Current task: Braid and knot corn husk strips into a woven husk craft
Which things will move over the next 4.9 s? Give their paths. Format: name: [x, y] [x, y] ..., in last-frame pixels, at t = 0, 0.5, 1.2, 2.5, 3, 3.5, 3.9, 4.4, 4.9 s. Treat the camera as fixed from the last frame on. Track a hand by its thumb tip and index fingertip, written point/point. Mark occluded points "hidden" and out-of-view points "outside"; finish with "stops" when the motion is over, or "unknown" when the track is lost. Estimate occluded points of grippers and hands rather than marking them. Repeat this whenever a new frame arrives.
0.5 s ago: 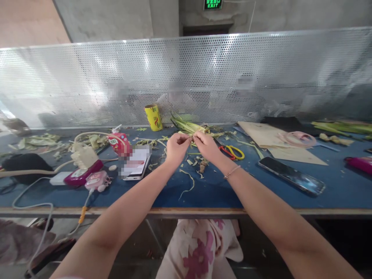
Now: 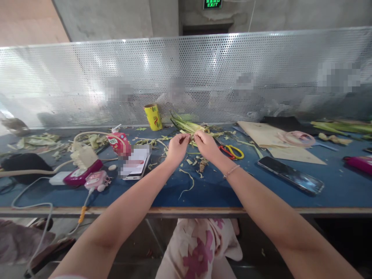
left hand: [189, 137]/[192, 138] [189, 134]/[189, 139] [186, 133]/[185, 139] [183, 131]/[184, 138] [187, 132]/[186, 137] [191, 138]/[182, 131] [193, 139]/[189, 130] [193, 141]/[190, 137] [194, 137]/[190, 137]
right hand: [194, 135]/[197, 141] [192, 137]/[195, 142] [191, 137]/[193, 143] [189, 143]/[187, 143] [189, 139]/[192, 140] [192, 138]/[195, 142] [192, 137]/[194, 137] stops

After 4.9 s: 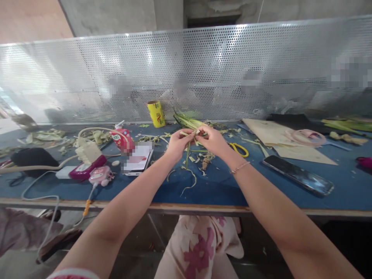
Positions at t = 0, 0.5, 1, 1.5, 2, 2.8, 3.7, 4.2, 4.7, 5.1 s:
small braided corn husk piece: [195, 133] [198, 132] [203, 132] [192, 136] [189, 136] [201, 137] [187, 146] [188, 140] [190, 134] [191, 134]
left hand: [197, 134]/[193, 134] [194, 132]/[189, 134] [190, 144]/[187, 138] [190, 135]/[188, 138] [186, 130]/[185, 137] [179, 135]/[177, 134] [173, 150]/[173, 150] [183, 143]/[181, 144] [193, 139]/[189, 134] [193, 137]/[189, 135]
right hand: [195, 136]/[196, 136] [203, 125]/[203, 129] [203, 133]/[203, 132] [192, 138]/[194, 141] [190, 140]/[193, 142] [202, 140]/[199, 142] [188, 151]/[185, 149] [189, 144]/[189, 141] [193, 133]/[188, 130] [194, 131]/[186, 132]

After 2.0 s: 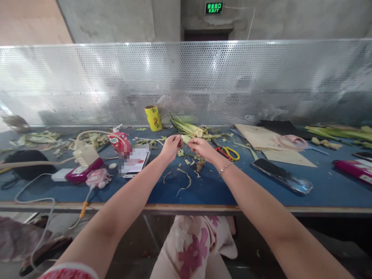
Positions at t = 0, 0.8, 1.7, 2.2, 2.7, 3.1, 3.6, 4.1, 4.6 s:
small braided corn husk piece: [185, 140] [196, 141] [182, 150] [183, 144] [185, 138] [186, 139] [186, 140] stops
left hand: [182, 135]/[181, 141] [175, 140]/[173, 138] [169, 154]/[170, 154] [179, 147]/[177, 148] [188, 143]/[184, 138] [189, 142]/[184, 139] [186, 141]/[184, 140] [186, 141]/[183, 140] [186, 142]/[185, 144]
right hand: [186, 144]/[188, 146] [197, 144]/[194, 146] [183, 154]/[181, 153] [185, 147]/[185, 145] [189, 138]/[184, 135] [189, 136]/[182, 137] [187, 139]/[185, 139] [185, 145]/[184, 139] [187, 145]/[186, 142]

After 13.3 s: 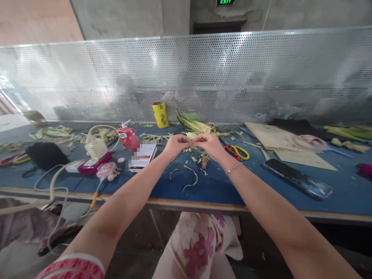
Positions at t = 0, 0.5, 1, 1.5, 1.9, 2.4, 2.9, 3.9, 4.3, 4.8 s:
small braided corn husk piece: [192, 140] [191, 140] [191, 139] [192, 139] [191, 139] [191, 139] [196, 142] [195, 138] [196, 135] [197, 133]
left hand: [195, 145]/[191, 143] [194, 144]/[190, 142] [192, 143]/[187, 138] [194, 143]/[188, 141] [194, 143]/[187, 139] [189, 140]/[185, 138] unknown
right hand: [192, 144]/[193, 142] [191, 142]/[193, 143] [191, 142]/[193, 141] [192, 143]/[194, 141] [191, 142]/[194, 140] [191, 142]/[195, 140] [195, 143]/[197, 142] [193, 140]/[195, 137] [195, 138]/[196, 136] [198, 132]/[200, 131]

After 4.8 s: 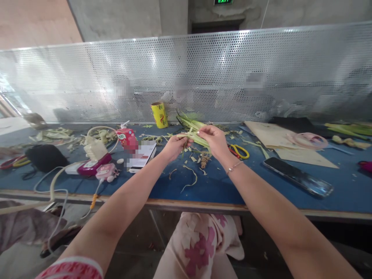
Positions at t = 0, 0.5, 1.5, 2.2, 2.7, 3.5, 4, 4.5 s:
small braided corn husk piece: [196, 133] [192, 135] [190, 135] [190, 138] [191, 135] [189, 139] stops
thin pale green husk strip: [186, 135] [187, 134] [184, 137] [182, 139] [182, 137] [183, 147] [183, 148] [184, 149]
left hand: [191, 137]/[191, 138] [192, 138]/[190, 137] [193, 136]/[191, 136] [191, 141]/[189, 140] [191, 136]/[188, 137] [190, 145]/[188, 142] [191, 142]/[189, 143] [189, 145]/[189, 143]
right hand: [197, 132]/[199, 131] [193, 134]/[193, 134] [190, 138]/[189, 134] [189, 144]/[189, 139] [190, 140]/[186, 135] [190, 141]/[186, 139] [194, 141]/[187, 140] [190, 139]/[191, 144]

